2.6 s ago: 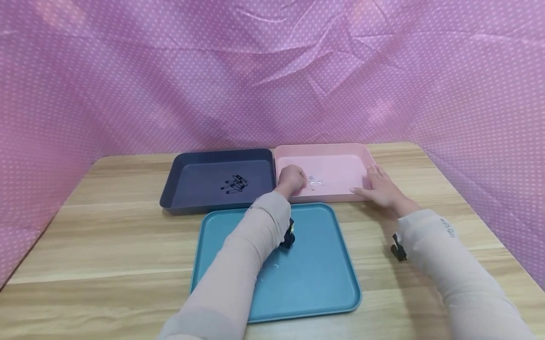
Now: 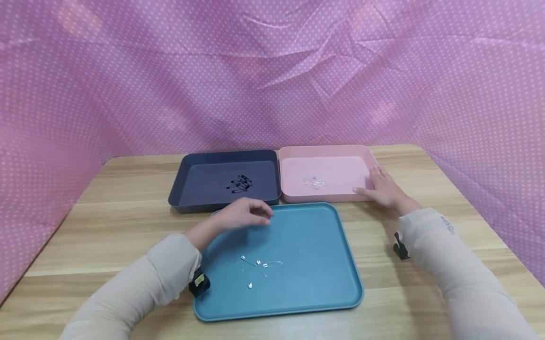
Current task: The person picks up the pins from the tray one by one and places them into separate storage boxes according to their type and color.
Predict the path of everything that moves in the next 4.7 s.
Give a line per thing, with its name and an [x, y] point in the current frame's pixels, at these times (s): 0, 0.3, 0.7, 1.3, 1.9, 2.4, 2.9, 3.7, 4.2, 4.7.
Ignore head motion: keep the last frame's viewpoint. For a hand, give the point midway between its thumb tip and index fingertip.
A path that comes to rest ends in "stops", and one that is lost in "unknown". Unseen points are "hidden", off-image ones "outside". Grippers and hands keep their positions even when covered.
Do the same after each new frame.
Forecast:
silver safety pin: [250, 262] [250, 262] [250, 262] [250, 262] [251, 260] [262, 227] [288, 198] [318, 182] stops
left hand: [268, 218] [254, 232] [249, 253] [245, 259] [241, 255] [253, 226] [279, 199] [309, 179] stops

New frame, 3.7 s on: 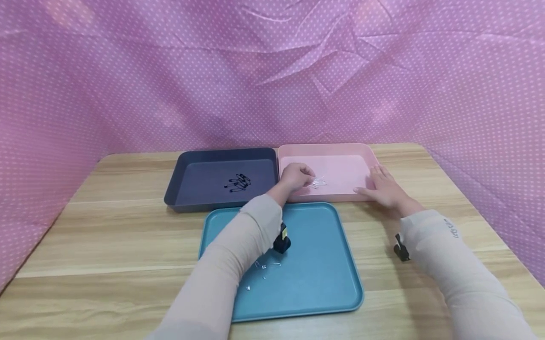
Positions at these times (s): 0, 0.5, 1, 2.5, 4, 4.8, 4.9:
left hand: [309, 179] [311, 179] [312, 178] [296, 187] [247, 273] [243, 280] [243, 278]

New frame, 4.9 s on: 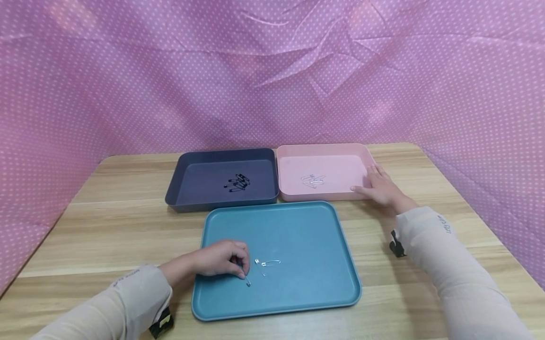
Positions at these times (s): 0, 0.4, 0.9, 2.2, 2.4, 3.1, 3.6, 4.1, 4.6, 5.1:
silver safety pin: [247, 280] [254, 266] [281, 215] [309, 172] [309, 176] [309, 176] [310, 176] hidden hidden hidden
left hand: [242, 274] [249, 258] [274, 211] [300, 170] [298, 172] [299, 170] [300, 171] [300, 174] [291, 185] [273, 213]

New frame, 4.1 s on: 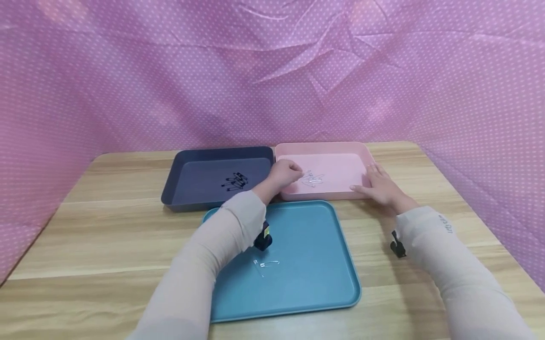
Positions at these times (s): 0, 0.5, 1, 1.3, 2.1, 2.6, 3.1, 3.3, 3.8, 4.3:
silver safety pin: [259, 268] [259, 268] [259, 268] [259, 268] [259, 268] [259, 268] [261, 269] [262, 269] [261, 270] [275, 238]
left hand: [298, 173] [290, 185] [271, 213] [263, 231] [254, 257] [253, 263] [254, 265] [254, 265] [253, 263] [265, 233]

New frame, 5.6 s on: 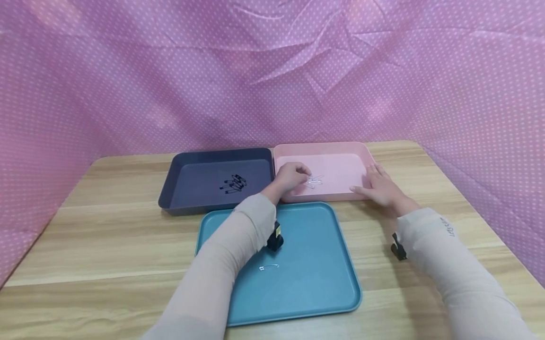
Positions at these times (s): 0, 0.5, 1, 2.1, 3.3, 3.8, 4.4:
left hand: [305, 177] [309, 176] [309, 174] [305, 183] [278, 234] [264, 256] [260, 264]

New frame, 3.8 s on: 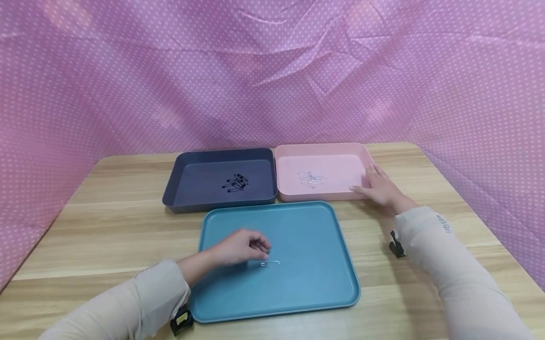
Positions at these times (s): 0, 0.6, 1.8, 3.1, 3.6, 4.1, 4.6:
silver safety pin: [270, 263] [271, 262] [267, 244] [312, 175] [315, 174] stops
left hand: [266, 252] [262, 261] [263, 240] [303, 173] [309, 169] stops

